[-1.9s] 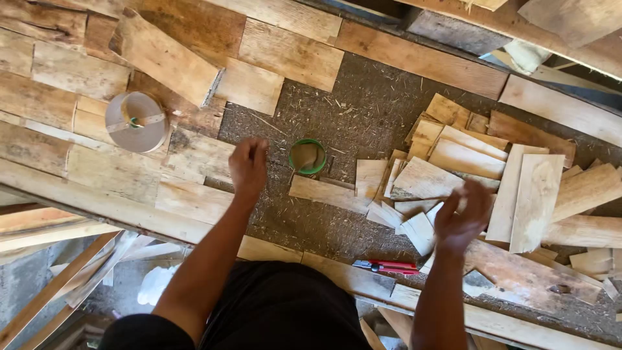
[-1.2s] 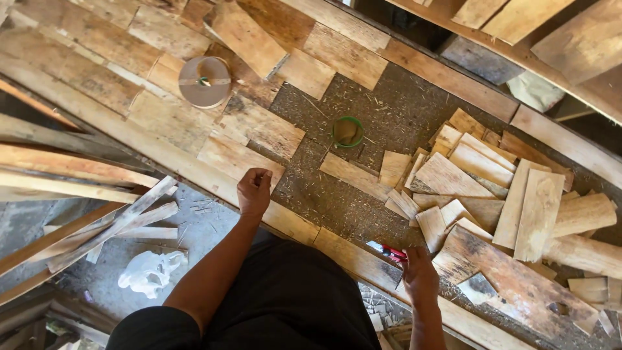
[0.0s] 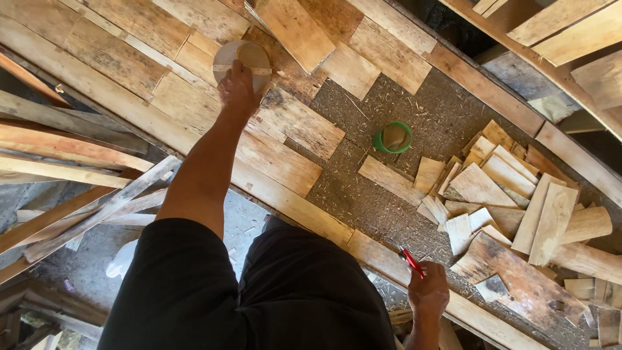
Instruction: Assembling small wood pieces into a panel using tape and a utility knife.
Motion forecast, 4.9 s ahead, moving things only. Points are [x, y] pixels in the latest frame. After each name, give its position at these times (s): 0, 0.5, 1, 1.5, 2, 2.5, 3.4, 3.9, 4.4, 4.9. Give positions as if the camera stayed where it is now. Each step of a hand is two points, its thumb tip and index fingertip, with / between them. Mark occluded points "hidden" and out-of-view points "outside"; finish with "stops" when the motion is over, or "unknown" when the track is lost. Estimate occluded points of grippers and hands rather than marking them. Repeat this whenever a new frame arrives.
roll of brown paper tape: [242, 67] [250, 77] [275, 101] [275, 96] [282, 91] stops
red utility knife: [412, 262] [410, 260] [401, 248] [370, 211] [335, 151] [317, 136] [315, 136] [312, 133] stops
left hand: [259, 94]/[248, 72] [257, 104]/[249, 64] [260, 116]/[276, 91] [285, 100]/[291, 97] [291, 136]/[302, 123] stops
right hand: [412, 267]/[419, 267] [410, 263]/[415, 265] [402, 250]/[408, 250] [373, 215]/[377, 211] [342, 169]/[344, 160] [331, 150]/[333, 145] stops

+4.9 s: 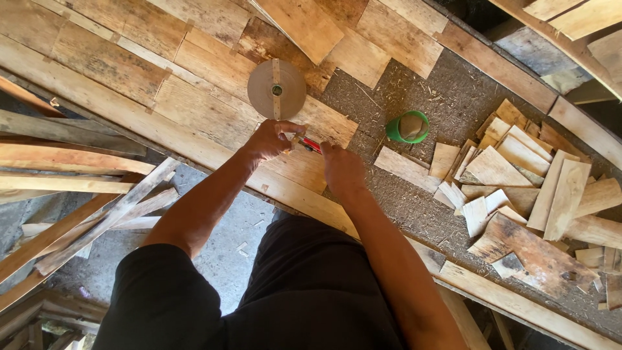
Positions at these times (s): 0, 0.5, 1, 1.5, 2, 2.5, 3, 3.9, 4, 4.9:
red utility knife: [311, 144] [319, 153] [350, 177] [386, 200] [387, 204] [387, 209] stops
strip of brown paper tape: hidden hidden [288, 140] [331, 165] [379, 205] [386, 203] [399, 193] [404, 160] [403, 152] [399, 140]
left hand: [291, 148]/[303, 130] [290, 143]/[301, 121] [292, 148]/[292, 133] [325, 160]/[324, 153] [370, 195]/[372, 195] [391, 210]/[386, 205] [399, 200]/[403, 188] [397, 154]/[398, 148] [398, 144]/[398, 137] [400, 135]/[366, 121]
right hand: [331, 161]/[330, 151] [335, 169]/[334, 158] [347, 191]/[346, 171] [387, 208]/[393, 202] [395, 197]/[384, 207] [385, 205]/[384, 206] [397, 195]/[394, 198] [409, 164]/[404, 169] [409, 157]/[404, 163] [405, 145]/[403, 153]

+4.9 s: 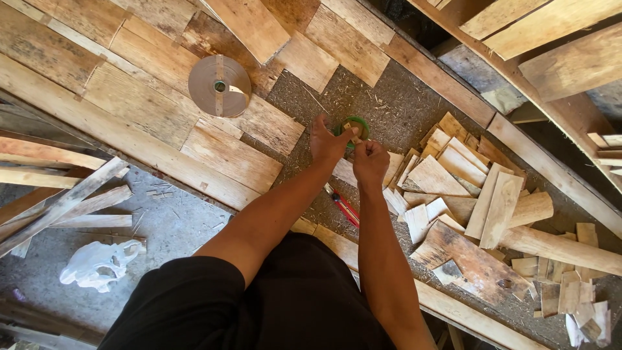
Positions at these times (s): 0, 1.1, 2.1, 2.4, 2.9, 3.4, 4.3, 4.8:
strip of brown paper tape: [354, 135] [352, 141] [343, 137] [342, 138] [343, 139] [345, 142] [344, 197] [337, 211]
left hand: [355, 130]/[324, 115] [344, 137]/[344, 132] [336, 136]/[330, 132] [334, 139]/[328, 134] [334, 139]/[327, 136] [335, 142]/[328, 137] [339, 194]/[337, 181] [337, 212]/[342, 210]
right hand: [358, 139]/[357, 148] [362, 143]/[363, 146] [350, 130]/[380, 127] [353, 129]/[383, 127] [359, 126]/[386, 124] [367, 143]/[368, 143] [359, 193]/[370, 185] [363, 202]/[369, 195]

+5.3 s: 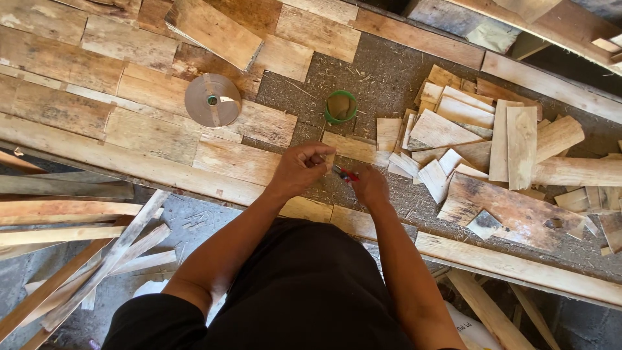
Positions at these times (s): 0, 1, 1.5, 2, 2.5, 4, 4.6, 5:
red utility knife: [348, 176] [346, 160] [343, 161] [342, 162] [377, 193] [381, 182] stops
strip of brown paper tape: hidden hidden hidden hidden hidden [374, 91] [372, 24] [347, 25]
left hand: [329, 166]/[333, 150] [323, 156]/[333, 142] [326, 157]/[333, 144] [325, 160]/[334, 146] [335, 167]/[334, 132] [354, 82]/[346, 71] [337, 48]/[336, 30] [339, 45]/[336, 25]
right hand: [351, 183]/[356, 174] [357, 168]/[356, 156] [356, 170]/[355, 158] [358, 173]/[355, 162] [384, 198]/[385, 194] [379, 97]/[378, 98] [363, 22]/[364, 26] [349, 22]/[347, 26]

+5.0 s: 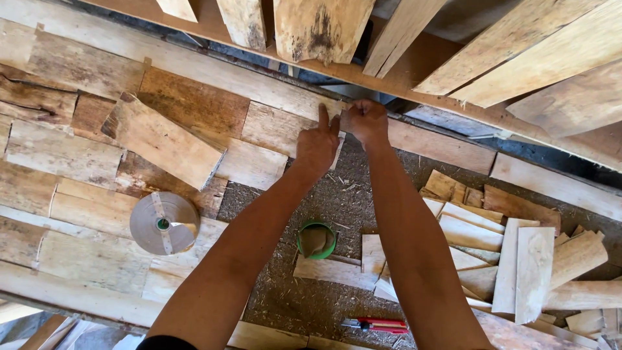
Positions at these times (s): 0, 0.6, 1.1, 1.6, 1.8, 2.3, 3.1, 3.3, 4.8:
strip of brown paper tape: hidden hidden hidden hidden hidden hidden [346, 181] [363, 211] [522, 251]
strip of brown paper tape: [346, 113] [343, 113] [344, 114] [345, 114] [345, 116] [345, 122] [346, 131] stops
left hand: [335, 139]/[333, 113] [329, 134]/[334, 109] [331, 130]/[329, 113] [330, 132]/[333, 107] [330, 133]/[328, 121] [334, 136]/[325, 111] [327, 145]/[327, 107] [356, 188]/[362, 136] [471, 201]/[474, 180]
right hand: [348, 107]/[347, 109] [351, 107]/[352, 111] [351, 106]/[353, 115] [359, 130]/[349, 102] [355, 136]/[347, 108] [353, 141]/[340, 105] [367, 173]/[363, 169] [375, 199]/[367, 201] [523, 252]/[521, 252]

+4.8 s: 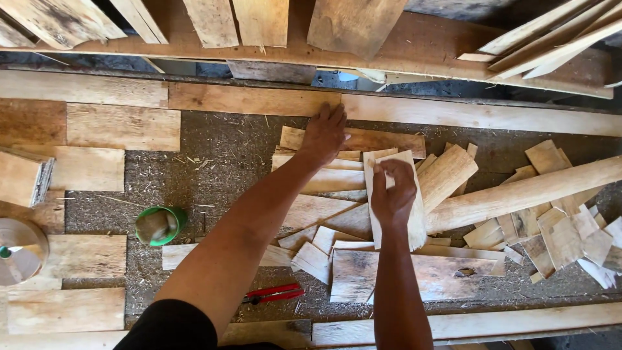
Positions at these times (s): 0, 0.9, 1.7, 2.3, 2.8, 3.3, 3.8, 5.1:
strip of brown paper tape: [379, 165] [343, 105] [342, 106] [342, 105] [343, 105] [343, 99] [347, 101] [342, 98]
left hand: [349, 137]/[343, 115] [350, 140]/[342, 109] [350, 139]/[342, 109] [346, 142]/[341, 121] [347, 138]/[340, 120] [342, 137]/[342, 118] [336, 141]/[340, 115] [335, 124]/[339, 105]
right hand: [380, 166]/[380, 167] [346, 97]/[348, 104] [347, 96]/[348, 102] [353, 118]/[347, 94] [350, 122]/[344, 97] [347, 132]/[334, 96] [348, 127]/[339, 97] [376, 137]/[370, 109]

